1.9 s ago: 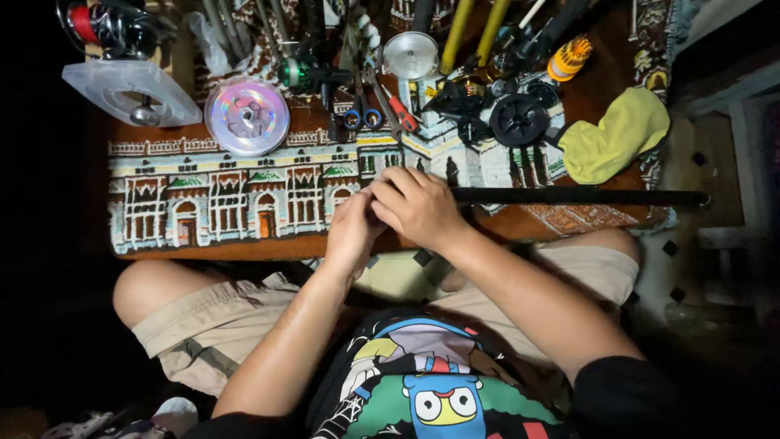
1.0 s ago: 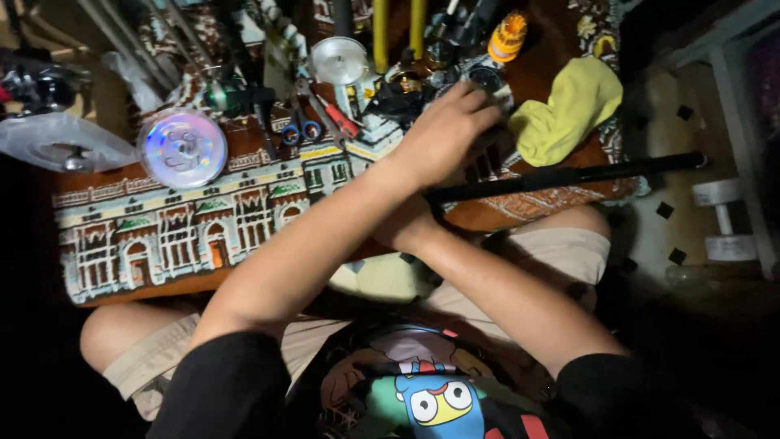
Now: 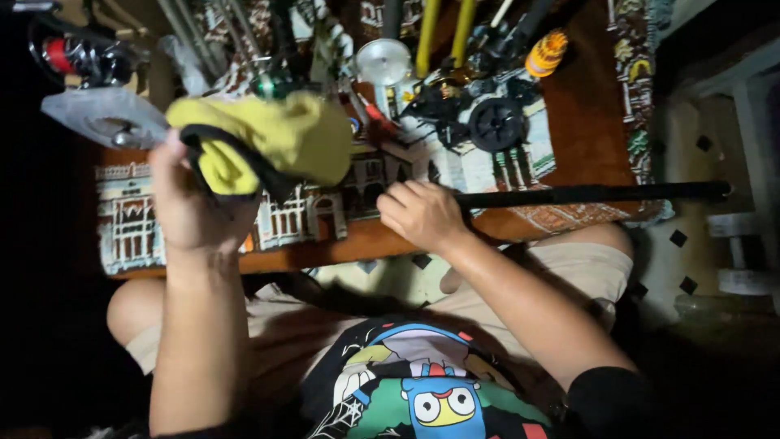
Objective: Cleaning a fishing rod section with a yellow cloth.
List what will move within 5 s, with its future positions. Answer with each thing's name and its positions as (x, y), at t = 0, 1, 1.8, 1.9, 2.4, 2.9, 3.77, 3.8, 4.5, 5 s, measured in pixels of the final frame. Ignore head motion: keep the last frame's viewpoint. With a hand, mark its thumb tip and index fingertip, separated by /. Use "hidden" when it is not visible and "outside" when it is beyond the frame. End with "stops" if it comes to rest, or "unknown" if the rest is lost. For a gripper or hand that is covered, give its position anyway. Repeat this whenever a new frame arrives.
yellow cloth with black trim: (258, 141) (342, 200) (356, 191) (363, 184) (358, 201) (357, 206) (316, 210) (317, 211) (326, 214) (276, 198)
black telescopic fishing rod: (563, 195) (524, 195) (520, 199) (519, 200) (517, 200) stops
left hand: (176, 134)/(219, 111) (313, 164)/(284, 143) (352, 212)/(340, 197) (354, 207)/(349, 179) (317, 199)/(344, 175) (335, 196)/(342, 179) (275, 203)/(293, 198) (276, 203)/(295, 198) (297, 197)/(302, 197) (238, 188)/(248, 179)
right hand: (382, 203)/(389, 205) (370, 180)/(374, 171) (378, 189)/(377, 183) (379, 191)/(378, 183) (362, 190)/(363, 188) (361, 198)/(358, 200) (352, 207)/(352, 206) (352, 207)/(352, 206) (360, 201)/(358, 202) (365, 195)/(360, 195)

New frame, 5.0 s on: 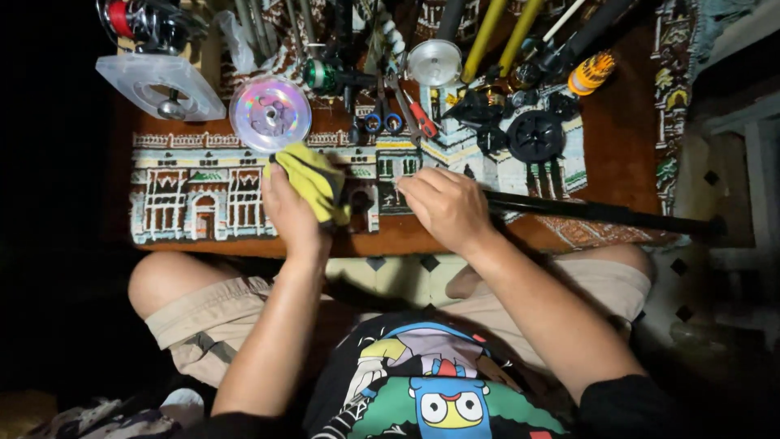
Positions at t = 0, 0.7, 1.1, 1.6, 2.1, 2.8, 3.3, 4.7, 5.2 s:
yellow cloth with black trim: (312, 180) (339, 184) (349, 187) (362, 189) (365, 198) (381, 206) (387, 206) (324, 187) (317, 179)
black telescopic fishing rod: (556, 209) (558, 205) (555, 202) (555, 202) (551, 203) (552, 205) (551, 203) (540, 202) (551, 199)
left hand: (277, 167)/(285, 160) (304, 162)/(316, 162) (313, 171)/(325, 166) (327, 173)/(340, 165) (334, 178)/(348, 174) (365, 181)/(375, 176) (374, 186)/(379, 171) (288, 176)/(297, 176) (286, 171)/(301, 166)
right hand: (405, 185)/(400, 185) (399, 183)/(394, 181) (394, 184)/(390, 181) (393, 182)/(385, 178) (394, 187)/(384, 183) (390, 188)/(383, 187) (396, 181)/(392, 183) (374, 184)/(367, 185) (383, 183)/(383, 182)

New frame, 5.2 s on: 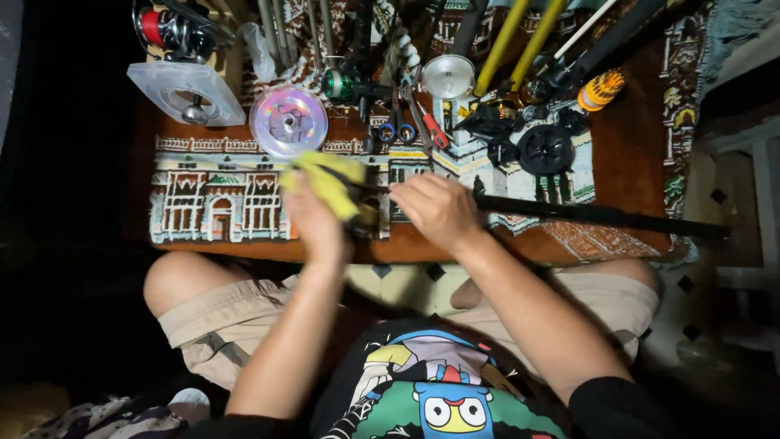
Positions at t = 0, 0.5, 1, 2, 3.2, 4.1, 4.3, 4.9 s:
yellow cloth with black trim: (329, 187) (360, 198) (345, 195) (373, 210) (383, 213) (389, 230) (393, 233) (347, 197)
left hand: (300, 178)/(315, 175) (329, 180)/(343, 173) (318, 178)/(327, 175) (351, 186)/(362, 194) (361, 191)/(371, 192) (387, 210)/(361, 167) (394, 212)/(369, 168) (315, 179)/(316, 166)
right hand: (394, 192)/(393, 192) (401, 198)/(389, 190) (403, 198)/(380, 190) (402, 202)/(388, 196) (406, 207)/(393, 200) (417, 197)/(396, 184) stops

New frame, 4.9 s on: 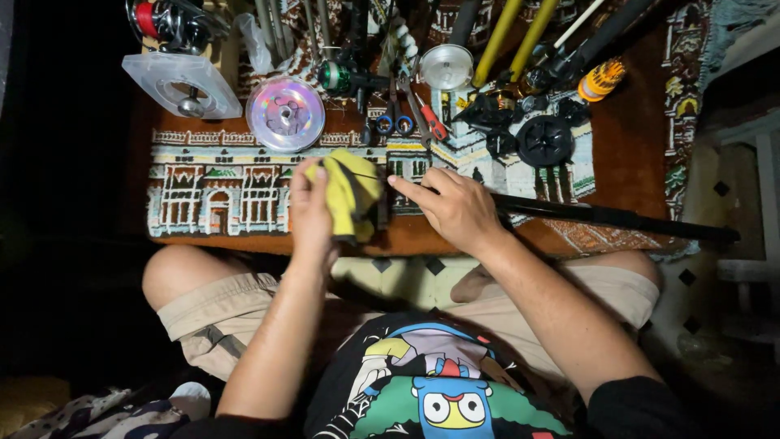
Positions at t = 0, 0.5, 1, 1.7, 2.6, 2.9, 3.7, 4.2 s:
yellow cloth with black trim: (349, 191) (322, 186) (369, 202) (401, 206) (380, 203) (348, 190) (343, 192) (380, 208)
left hand: (317, 172)/(318, 160) (286, 168)/(288, 159) (348, 179)/(353, 164) (383, 193)/(382, 163) (351, 183)/(354, 176) (316, 172)/(326, 182) (306, 169)/(316, 170) (354, 183)/(360, 187)
right hand: (419, 189)/(392, 181) (420, 191)/(393, 184) (417, 191)/(390, 182) (415, 192)/(383, 183) (406, 199)/(384, 192) (408, 196)/(379, 187) (407, 195)/(382, 186) (405, 202)/(397, 199)

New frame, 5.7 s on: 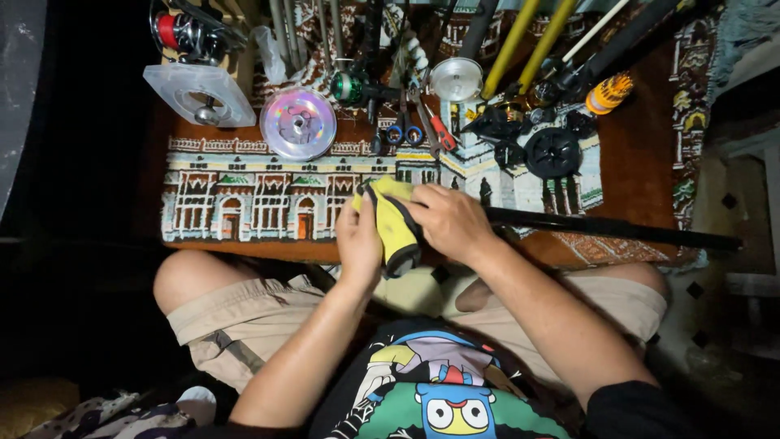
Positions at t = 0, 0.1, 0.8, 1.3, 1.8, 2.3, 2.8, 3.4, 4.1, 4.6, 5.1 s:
yellow cloth with black trim: (392, 221) (383, 217) (348, 199) (342, 200) (364, 207) (339, 199) (388, 220) (315, 190) (327, 196) (352, 211) (394, 228)
left hand: (364, 195)/(375, 199) (351, 189)/(359, 197) (326, 180)/(329, 179) (304, 180)/(317, 181) (337, 184)/(337, 186) (315, 176)/(325, 178) (356, 192)/(367, 200) (291, 171)/(284, 163) (289, 171)/(304, 172) (321, 188)/(328, 190) (360, 199)/(369, 204)
right hand: (415, 209)/(402, 208) (416, 211)/(400, 205) (416, 203)/(398, 196) (403, 208)/(386, 202) (406, 207)/(394, 201) (405, 204)/(390, 197) (410, 209)/(400, 204) (405, 202)/(385, 193) (409, 205)/(386, 195) (409, 209)/(393, 203) (415, 210)/(396, 203)

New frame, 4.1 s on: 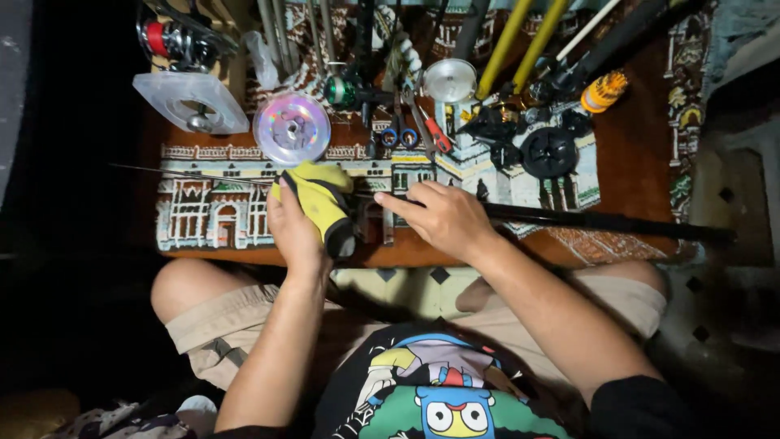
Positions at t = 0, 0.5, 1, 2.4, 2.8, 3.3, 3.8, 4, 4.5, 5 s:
yellow cloth with black trim: (322, 201) (348, 215) (389, 231) (395, 225) (376, 225) (319, 208) (315, 204) (360, 220) (373, 223) (381, 230)
left hand: (283, 177)/(298, 178) (316, 194)/(323, 195) (355, 204)/(364, 208) (375, 208)/(381, 200) (350, 204)/(354, 197) (295, 197)/(303, 192) (284, 185)/(294, 185) (327, 194)/(332, 196) (334, 196)/(341, 198) (341, 202)/(349, 204)

